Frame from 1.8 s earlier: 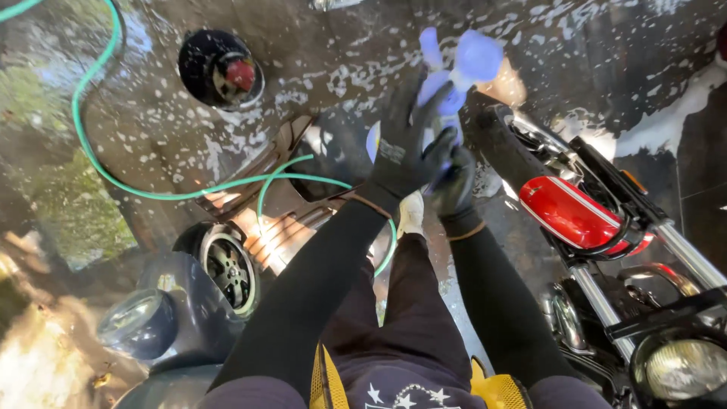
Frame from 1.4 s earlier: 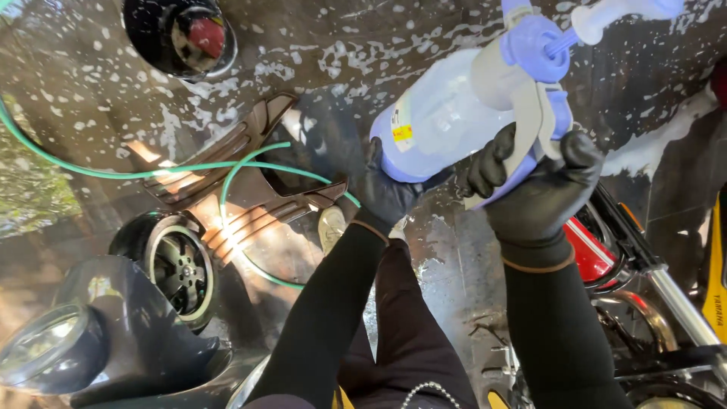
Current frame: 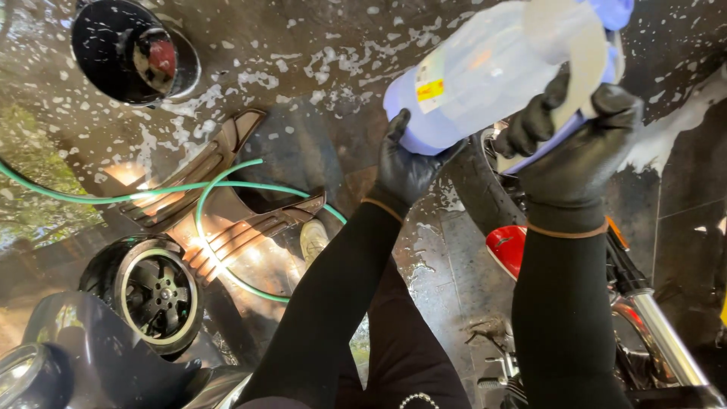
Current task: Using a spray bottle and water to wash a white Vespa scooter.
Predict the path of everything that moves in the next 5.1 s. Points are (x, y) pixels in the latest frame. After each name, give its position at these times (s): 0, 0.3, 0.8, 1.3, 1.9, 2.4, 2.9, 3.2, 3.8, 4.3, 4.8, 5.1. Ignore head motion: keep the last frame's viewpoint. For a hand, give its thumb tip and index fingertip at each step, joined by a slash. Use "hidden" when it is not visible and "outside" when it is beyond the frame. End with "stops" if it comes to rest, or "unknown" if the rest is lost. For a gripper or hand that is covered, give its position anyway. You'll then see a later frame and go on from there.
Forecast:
translucent pump spray bottle with purple top: (500, 70) (530, 78) (371, 137) (468, 143) (453, 169) (384, 178) (332, 210) (338, 214) (391, 210) (402, 199) (382, 199) (350, 197)
left hand: (402, 112)/(430, 99) (432, 117)/(461, 107) (325, 182)/(352, 155) (556, 140)/(564, 56) (516, 147)/(500, 102) (415, 159)/(402, 112) (361, 139)/(342, 102) (350, 174)/(336, 139) (479, 206)/(476, 180) (466, 175)/(457, 145) (373, 193)/(365, 164) (297, 171)/(291, 143)
right hand: (603, 86)/(557, 117) (634, 103)/(580, 121) (429, 161)/(399, 174) (497, 184)/(480, 211) (462, 197)/(437, 202) (398, 207)/(385, 223) (355, 220)/(341, 229) (356, 222)/(344, 235) (429, 249)/(423, 226) (408, 233)/(405, 233) (370, 242)/(377, 230) (341, 237)/(353, 224)

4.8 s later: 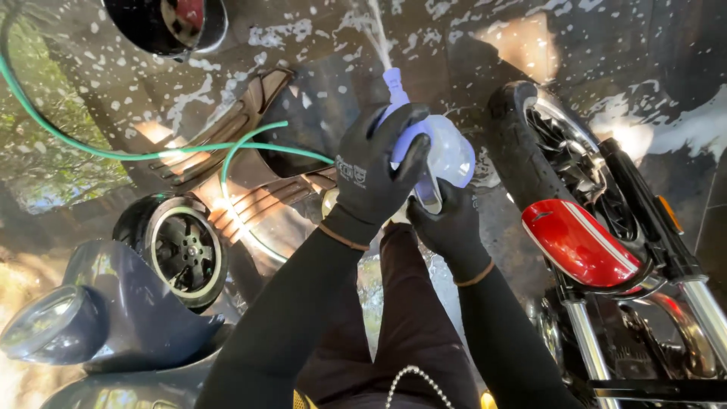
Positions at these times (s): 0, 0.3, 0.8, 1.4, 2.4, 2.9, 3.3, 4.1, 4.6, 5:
translucent pump spray bottle with purple top: (429, 153) (396, 150) (370, 168) (431, 185) (644, 153) (709, 74) outside outside outside outside
left hand: (426, 142)/(420, 109) (347, 112)/(341, 81) (356, 148)/(348, 120) (431, 149)/(426, 111) outside outside outside outside outside outside
right hand: (409, 202)/(417, 190) (379, 196)/(392, 183) (362, 208)/(366, 201) (407, 213)/(416, 210) (575, 175)/(572, 175) (635, 105)/(624, 115) (666, 33)/(649, 49) outside outside outside

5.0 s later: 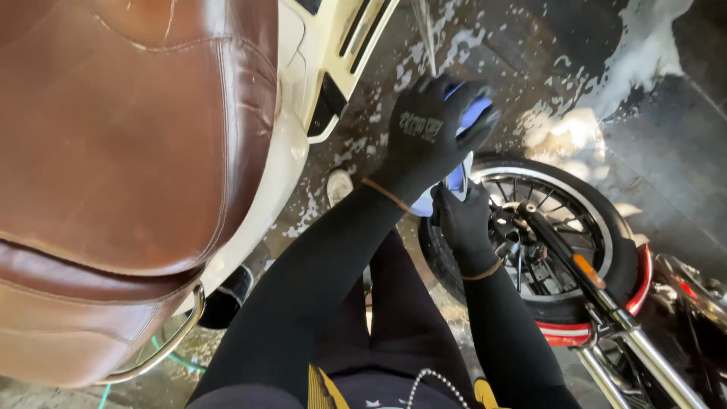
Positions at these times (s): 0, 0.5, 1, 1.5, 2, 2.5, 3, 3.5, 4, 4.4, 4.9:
translucent pump spray bottle with purple top: (445, 176) (422, 199) (408, 209) (423, 188) (401, 183) (397, 128) (409, 106) (436, 53) (450, 45) (479, 48) (482, 113)
left hand: (495, 114)/(483, 81) (451, 143)/(442, 119) (448, 141)/(441, 119) (461, 128)/(456, 97) (407, 130)/(407, 105) (373, 70)/(370, 38) (389, 62)/(381, 32) outside outside outside (565, 21)/outside
right hand: (438, 186)/(434, 199) (413, 215)/(413, 226) (401, 225)/(402, 236) (417, 193)/(413, 205) (393, 207)/(397, 205) (384, 160)/(394, 154) (400, 145)/(408, 133) (435, 107)/(438, 95) (446, 99)/(457, 82) (455, 99)/(466, 96) (468, 142)/(468, 144)

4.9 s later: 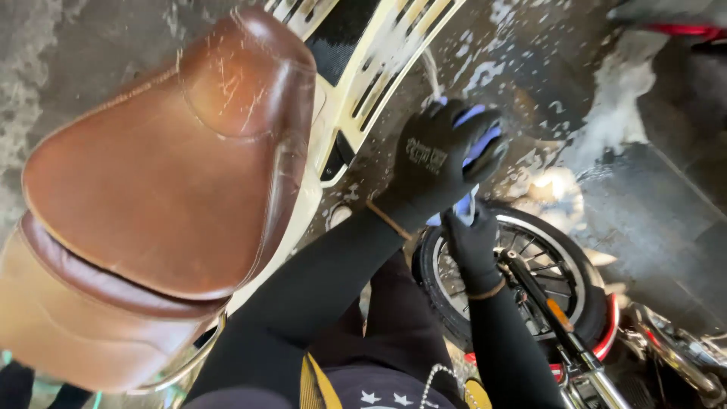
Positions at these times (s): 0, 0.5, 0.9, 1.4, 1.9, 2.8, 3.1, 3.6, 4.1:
translucent pump spray bottle with purple top: (454, 193) (452, 294) (441, 305) (448, 315) (472, 332) (571, 348) outside outside outside
left hand: (501, 151)/(495, 117) (615, 280)/(627, 209) (595, 275)/(599, 221) (556, 289)/(567, 243) (623, 312)/(638, 264) outside unknown
right hand: (447, 208)/(448, 209) (456, 279)/(457, 286) (454, 283)/(447, 286) (454, 298)/(451, 303) (474, 309)/(469, 310) (559, 323)/(550, 323) (656, 392)/(645, 394) outside outside

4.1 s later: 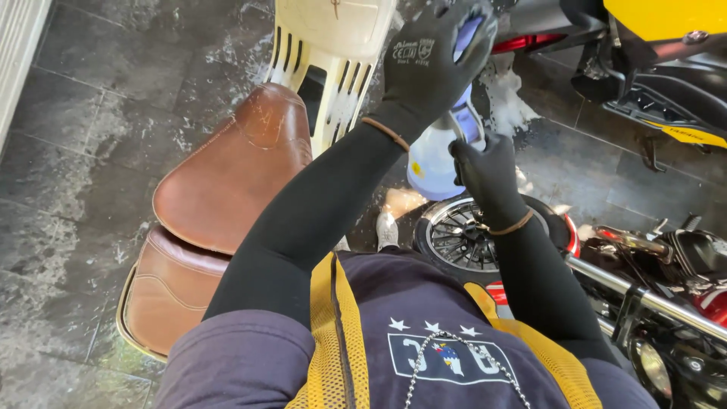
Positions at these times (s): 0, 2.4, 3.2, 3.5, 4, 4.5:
translucent pump spray bottle with purple top: (443, 153) (304, 99) (285, 91) (309, 91) (379, 123) (401, 120)
right hand: (455, 144)/(452, 148) (300, 74)/(309, 81) (286, 76)/(299, 79) (320, 83)/(323, 88) (395, 108)/(395, 116) (414, 105)/(415, 110)

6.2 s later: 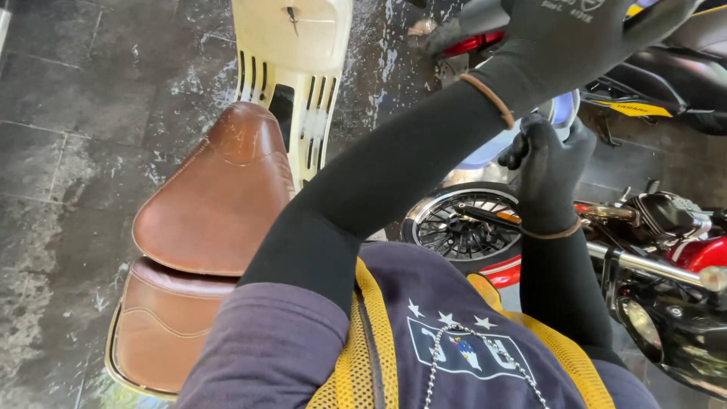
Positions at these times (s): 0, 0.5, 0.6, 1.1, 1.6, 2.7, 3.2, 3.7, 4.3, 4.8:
translucent pump spray bottle with purple top: (517, 127) (526, 119) (529, 121) (400, 139) (342, 128) (249, 109) (245, 127) (273, 115) (310, 125) (337, 143)
right hand: (529, 116)/(526, 124) (530, 100)/(533, 102) (528, 100)/(525, 103) (421, 121)/(426, 119) (356, 107)/(362, 109) (240, 87)/(244, 87) (244, 107)/(255, 113) (284, 103)/(292, 99) (321, 118)/(325, 121) (350, 145)/(356, 150)

